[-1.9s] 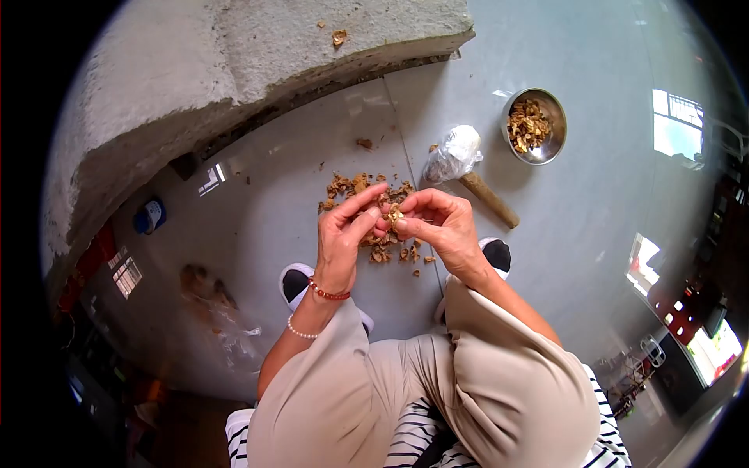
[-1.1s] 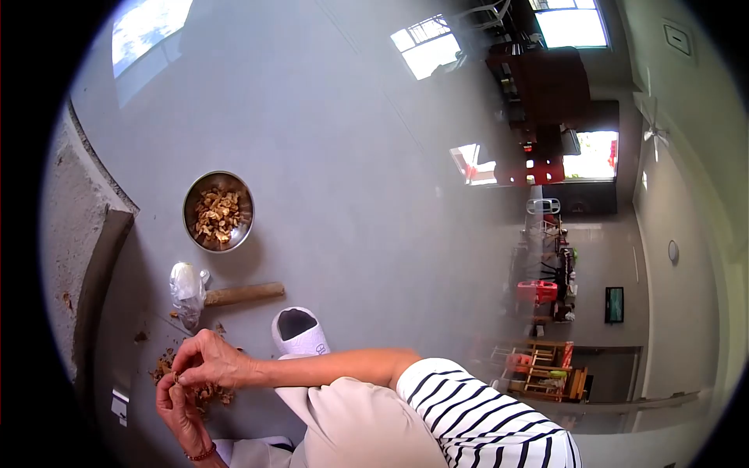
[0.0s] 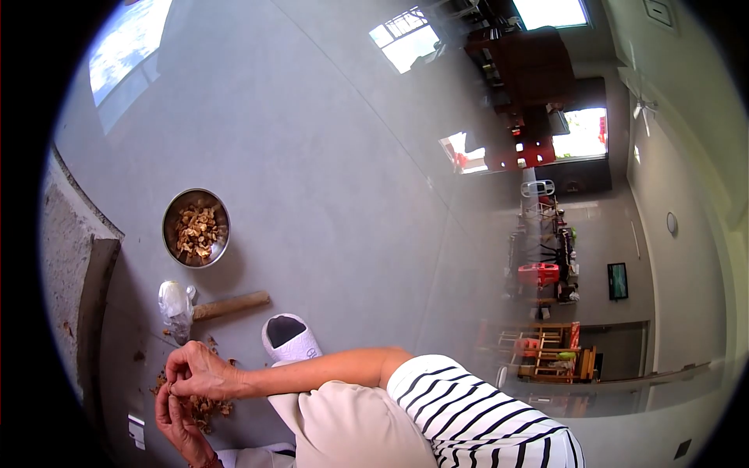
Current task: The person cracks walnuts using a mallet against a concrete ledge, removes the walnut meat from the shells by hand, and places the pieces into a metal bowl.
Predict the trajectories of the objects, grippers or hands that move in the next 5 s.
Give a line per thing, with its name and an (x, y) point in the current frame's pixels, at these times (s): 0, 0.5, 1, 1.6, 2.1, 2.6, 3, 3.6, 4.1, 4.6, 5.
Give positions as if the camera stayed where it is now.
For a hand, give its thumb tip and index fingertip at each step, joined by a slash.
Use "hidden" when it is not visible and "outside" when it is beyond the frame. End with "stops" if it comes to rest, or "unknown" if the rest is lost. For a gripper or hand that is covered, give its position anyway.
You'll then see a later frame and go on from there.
left hand: (167, 395)/(164, 378) (169, 394)/(165, 377) (172, 398)/(164, 378) (177, 397)/(168, 378) (175, 390)/(171, 379) (176, 387)/(170, 378) (173, 393)/(175, 390) (172, 389)/(190, 400) (170, 394)/(190, 403) (182, 395)/(172, 384) (186, 396)/(170, 387)
right hand: (174, 387)/(180, 382) (179, 317)/(179, 308) (178, 380)/(169, 369) (179, 386)/(174, 379) (179, 385)/(176, 381) (174, 377)/(177, 378) (177, 389)/(192, 391) (170, 387)/(190, 398) (170, 370)/(191, 393) (169, 371)/(189, 390) (171, 380)/(170, 378)

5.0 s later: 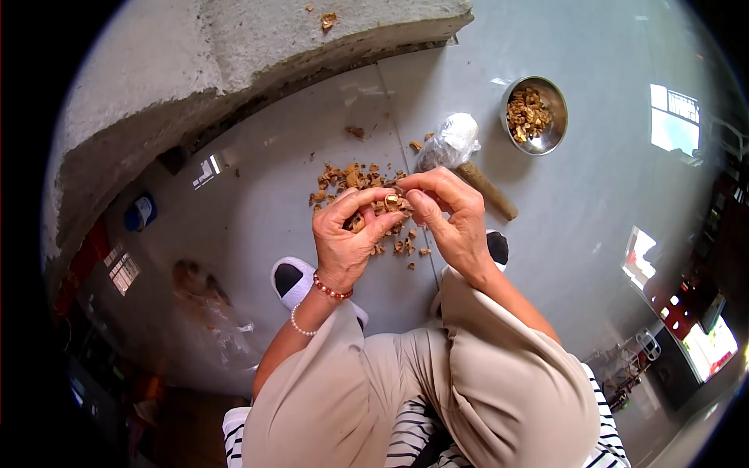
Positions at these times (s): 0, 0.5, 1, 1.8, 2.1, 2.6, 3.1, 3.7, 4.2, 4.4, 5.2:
wooden-handled mallet with plastic-wrapped head: (461, 163) (461, 163) (461, 163) (461, 163) (461, 163) (486, 156) (416, 56) (316, 3) outside (292, 0) (457, 161)
small cracked walnut piece: (392, 201) (392, 203) (395, 210) (379, 198) (346, 149) hidden hidden (209, 54) stops
cracked walnut half in shell: (355, 221) (357, 219) (361, 223) hidden hidden hidden hidden hidden (256, 159) (255, 161) (239, 154)
left hand: (395, 215)/(389, 192) (393, 217)/(390, 191) (394, 220)/(391, 197) (375, 208)/(384, 187) (343, 168)/(357, 143) (295, 25)/(298, 16) (282, 25)/(276, 13) (273, 133)/(267, 113) (277, 138)/(276, 118) (278, 139)/(279, 125) (267, 129)/(268, 120)
right hand: (412, 191)/(406, 187) (402, 206)/(401, 196) (400, 209)/(405, 202) (465, 193)/(480, 170) (473, 189)/(485, 171) (475, 182)/(481, 186) (412, 84)/(433, 121) (309, 40)/(369, 66) outside/(360, 30) (279, 40)/(360, 60) (445, 177)/(469, 178)

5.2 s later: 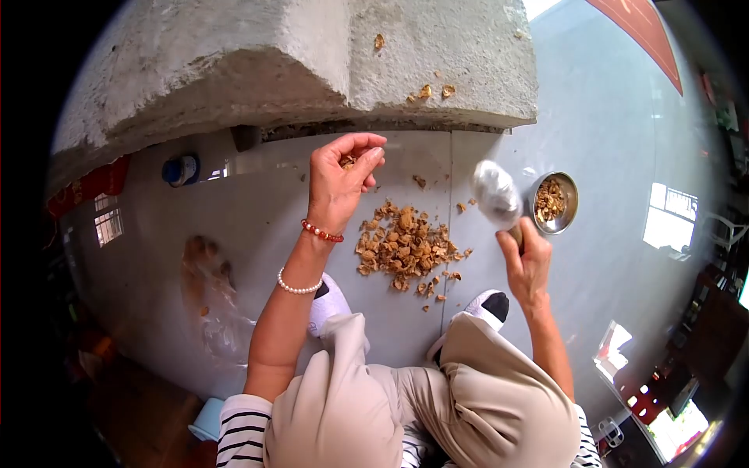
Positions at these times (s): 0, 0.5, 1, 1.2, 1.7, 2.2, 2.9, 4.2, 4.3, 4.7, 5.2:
wooden-handled mallet with plastic-wrapped head: (509, 222) (482, 242) (496, 229) stops
small cracked walnut piece: (424, 92) (446, 95) (475, 229) (461, 234) (475, 227) (470, 227) hidden hidden hidden hidden hidden
cracked walnut half in shell: (348, 161) (376, 195) (406, 230) (403, 237) (411, 239) (408, 235) hidden hidden hidden hidden hidden
left hand: (382, 153)/(382, 146) (431, 98)/(423, 86) (444, 245)/(442, 231) (442, 254)/(442, 237) (445, 250)/(455, 232) (443, 245)/(443, 230) (444, 241)/(445, 227) (444, 238)/(447, 228) (443, 238)/(445, 230) (449, 232)/(450, 224) (429, 240)/(428, 238)
right hand: (497, 232)/(511, 237) (488, 252)/(506, 236) (457, 245)/(456, 229) (452, 250)/(451, 239) (458, 245)/(461, 234) (454, 245)/(455, 238) (456, 245)/(459, 240) (462, 239)/(465, 233) (464, 239)/(465, 233) (481, 228)/(471, 227) (574, 215)/(570, 210)

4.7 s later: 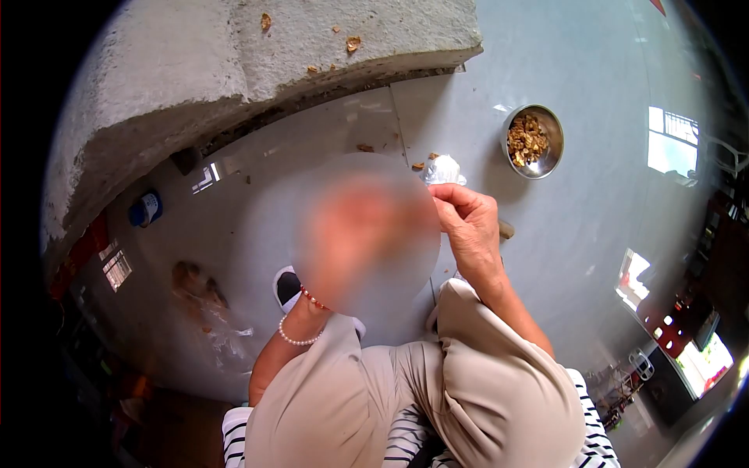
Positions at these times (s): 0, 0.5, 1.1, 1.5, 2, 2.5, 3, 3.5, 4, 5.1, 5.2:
cracked walnut half in shell: hidden hidden (374, 217) (393, 217) (394, 222) (410, 224) (415, 241) (419, 259) stops
small walnut fragment with pale kernel: hidden hidden hidden hidden hidden (385, 228) (393, 233) (398, 229) (403, 227) (404, 241) (405, 238)
left hand: (388, 210)/(390, 198) (380, 218)/(379, 215) (354, 195)/(388, 197) (374, 210)/(392, 200) (385, 221)/(392, 213) (375, 214)/(389, 208) (381, 231)/(397, 216) (392, 227)/(395, 216) (401, 234)/(401, 213) (393, 241)/(402, 229) (394, 241)/(403, 229)
right hand: (432, 194)/(421, 194) (557, 155)/(553, 150) (404, 228)/(404, 207) (396, 231)/(398, 206) (399, 228)/(393, 212) (420, 220)/(409, 212) (411, 243)/(403, 227) (409, 232)/(405, 222) (413, 225)/(413, 219) (411, 246)/(410, 231) (412, 244)/(412, 230)

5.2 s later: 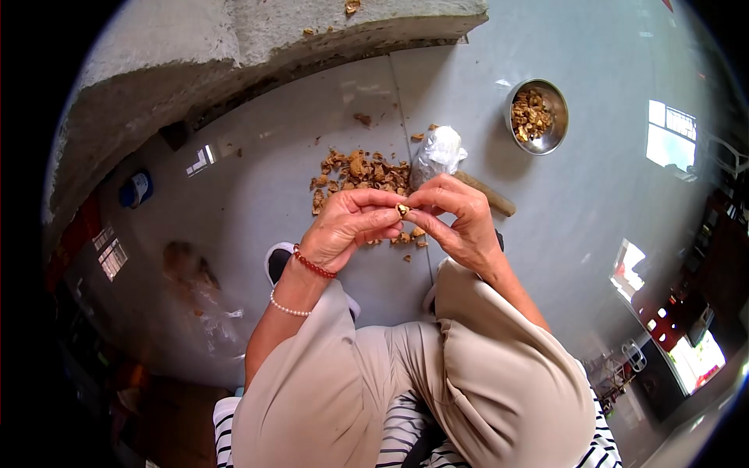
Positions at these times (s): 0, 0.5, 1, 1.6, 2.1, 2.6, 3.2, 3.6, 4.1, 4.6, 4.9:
cracked walnut half in shell: (418, 232) (418, 232) (420, 230) (406, 221) (408, 212) (407, 194) (399, 195) (394, 196) (398, 195) stops
left hand: (391, 211)/(401, 200) (363, 184)/(362, 174) (360, 188)/(360, 171) (400, 215)/(406, 209) (398, 203)/(406, 197) (395, 183)/(406, 183) (395, 182)/(394, 201) (378, 175)/(390, 205) (368, 168)/(389, 201) (402, 207)/(400, 183) (391, 206)/(395, 186)
right hand: (410, 216)/(411, 200) (543, 147)/(550, 139) (422, 239)/(419, 223) (417, 219)/(415, 214) (420, 201)/(414, 202) (412, 190)/(415, 187) (399, 190)/(399, 197) (400, 184)/(394, 196) (410, 179)/(392, 185) (420, 178)/(403, 178) (414, 195)/(407, 175)

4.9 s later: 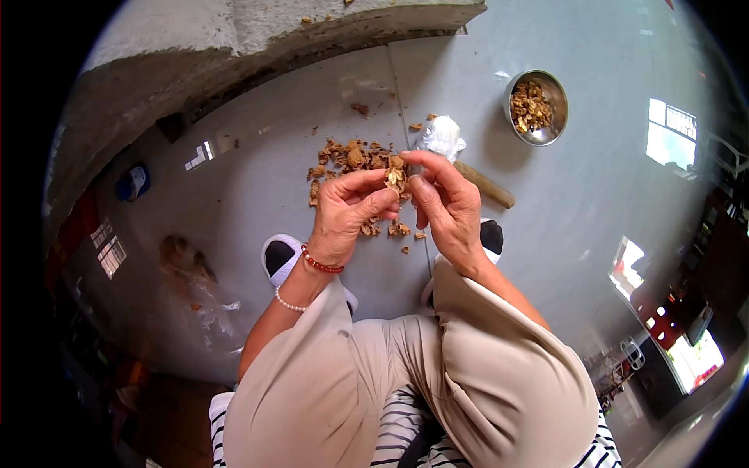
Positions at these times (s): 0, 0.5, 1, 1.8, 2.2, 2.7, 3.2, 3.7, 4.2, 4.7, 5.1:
cracked walnut half in shell: (396, 178) (400, 190) (400, 197) (406, 204) (405, 198) (406, 206) (403, 208) (406, 198) (405, 195) (402, 195) (400, 190)
left hand: (388, 195)/(392, 174) (394, 205)/(397, 177) (397, 209)/(402, 183) (405, 212)/(406, 193) (388, 196)/(402, 186) (390, 205)/(403, 197) (392, 204)/(406, 199) (389, 189)/(409, 189) (403, 205)/(407, 185) (394, 202)/(397, 186) (395, 194)/(401, 180)
right hand: (411, 183)/(404, 163) (413, 201)/(410, 183) (411, 201)/(413, 188) (416, 203)/(420, 198) (421, 201)/(418, 181) (412, 214)/(418, 201) (412, 214)/(417, 202) (413, 208)/(422, 192) (414, 204)/(416, 191) (414, 199)/(409, 194) (410, 196)/(412, 188)

